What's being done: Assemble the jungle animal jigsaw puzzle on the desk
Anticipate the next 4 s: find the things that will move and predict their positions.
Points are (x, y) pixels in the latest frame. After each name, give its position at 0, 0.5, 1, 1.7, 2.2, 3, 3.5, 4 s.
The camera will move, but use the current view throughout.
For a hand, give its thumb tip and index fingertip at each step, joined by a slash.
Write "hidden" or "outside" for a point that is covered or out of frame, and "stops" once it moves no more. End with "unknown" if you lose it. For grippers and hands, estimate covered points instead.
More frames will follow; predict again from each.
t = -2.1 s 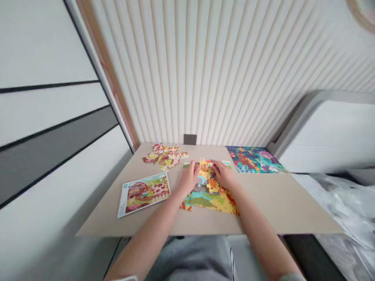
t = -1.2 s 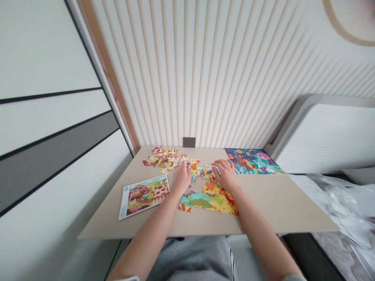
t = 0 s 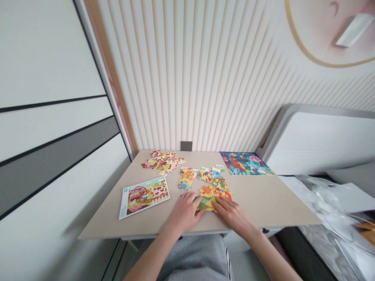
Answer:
left hand: (204, 211)/(205, 200) (195, 205)/(204, 199) (198, 207)/(207, 202) (204, 214)/(209, 199) (201, 210)/(210, 204) (193, 204)/(201, 196) (187, 197)/(193, 190) (186, 195)/(189, 191)
right hand: (217, 211)/(211, 203) (223, 209)/(210, 199) (228, 207)/(215, 199) (229, 208)/(219, 202) (228, 208)/(217, 203) (230, 192)/(224, 189) (227, 188)/(222, 185) (223, 189)/(219, 188)

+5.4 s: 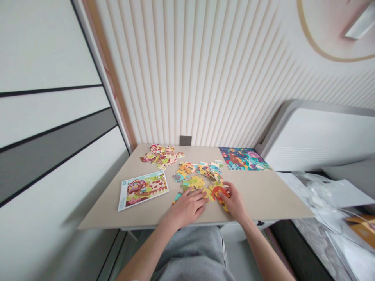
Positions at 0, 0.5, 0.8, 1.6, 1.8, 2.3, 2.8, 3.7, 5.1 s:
left hand: (205, 208)/(211, 202) (204, 205)/(208, 199) (201, 202)/(204, 192) (188, 188)/(191, 187) (192, 192)/(192, 183) (201, 193)/(203, 186) (191, 173)/(189, 164) (196, 188)/(194, 168) (181, 202)/(188, 196)
right hand: (220, 192)/(222, 184) (216, 196)/(217, 189) (206, 197)/(205, 188) (217, 175)/(214, 172) (217, 177)/(219, 168) (213, 176)/(214, 169) (214, 164)/(216, 160) (208, 176)/(210, 166) (206, 208)/(205, 193)

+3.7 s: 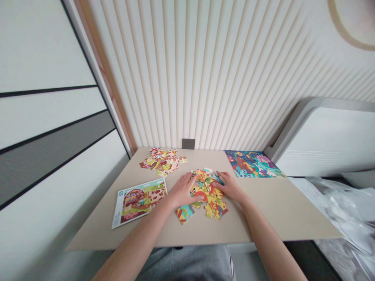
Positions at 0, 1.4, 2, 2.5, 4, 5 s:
yellow jungle animal puzzle pieces: (204, 194) (203, 195) (198, 189) (199, 189) (201, 183) (201, 170)
left hand: (201, 199)/(198, 175) (183, 217)/(191, 210) (185, 218)/(192, 206) (180, 218)/(187, 205) (199, 194)/(195, 173) (192, 180)/(191, 167)
right hand: (214, 184)/(216, 172) (212, 224)/(211, 206) (208, 190)/(213, 175) (208, 191)/(213, 172) (205, 180)/(207, 168) (200, 183)/(204, 166)

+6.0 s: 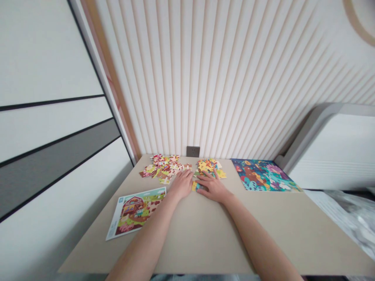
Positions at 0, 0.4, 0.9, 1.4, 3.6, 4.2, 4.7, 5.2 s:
left hand: (192, 179)/(195, 173) (190, 178)/(192, 173) (181, 178)/(183, 175) (169, 179)/(170, 179) (171, 177)/(176, 171) (170, 176)/(175, 172) (160, 172)/(160, 163) (169, 174)/(165, 167)
right hand: (199, 190)/(195, 181) (202, 185)/(199, 179) (201, 179)/(198, 177) (181, 173)/(181, 169) unknown

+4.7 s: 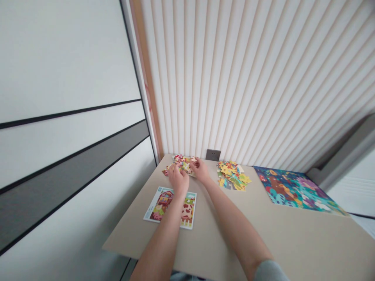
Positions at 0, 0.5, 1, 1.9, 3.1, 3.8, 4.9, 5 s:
dark blue forest animal puzzle: (294, 190) (294, 190) (294, 190) (296, 191) (310, 275) (294, 279) (279, 265) (279, 266)
left hand: (181, 172)/(181, 164) (189, 176)/(186, 168) (193, 175)/(185, 167) (218, 191)/(221, 186) outside/(259, 261) outside/(240, 268) (226, 274)/(233, 257) (227, 273)/(234, 257)
right hand: (194, 165)/(195, 159) (198, 166)/(199, 160) (198, 163)/(195, 160) (278, 203)/(279, 193) outside/(257, 267) outside outside/(236, 274) outside/(236, 275)

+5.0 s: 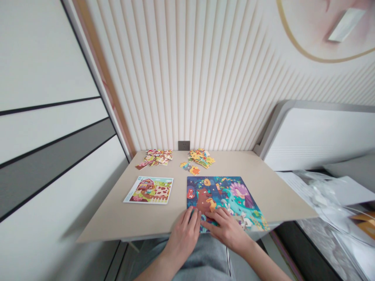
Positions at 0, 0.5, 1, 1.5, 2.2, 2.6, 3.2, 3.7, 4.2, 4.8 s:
dark blue forest animal puzzle: (222, 202) (222, 202) (221, 198) (219, 194) (213, 191) (211, 190) stops
left hand: (196, 226)/(201, 214) (201, 229)/(201, 211) (203, 227)/(201, 206) (206, 226)/(201, 203) (200, 219)/(202, 202) (198, 219)/(199, 201) (200, 200)/(200, 192) (185, 179)/(184, 174) (187, 175)/(187, 167) (183, 172)/(186, 170)
right hand: (210, 228)/(200, 221) (210, 230)/(202, 222) (209, 234)/(201, 218) (214, 222)/(203, 207) (238, 209)/(237, 192) unknown

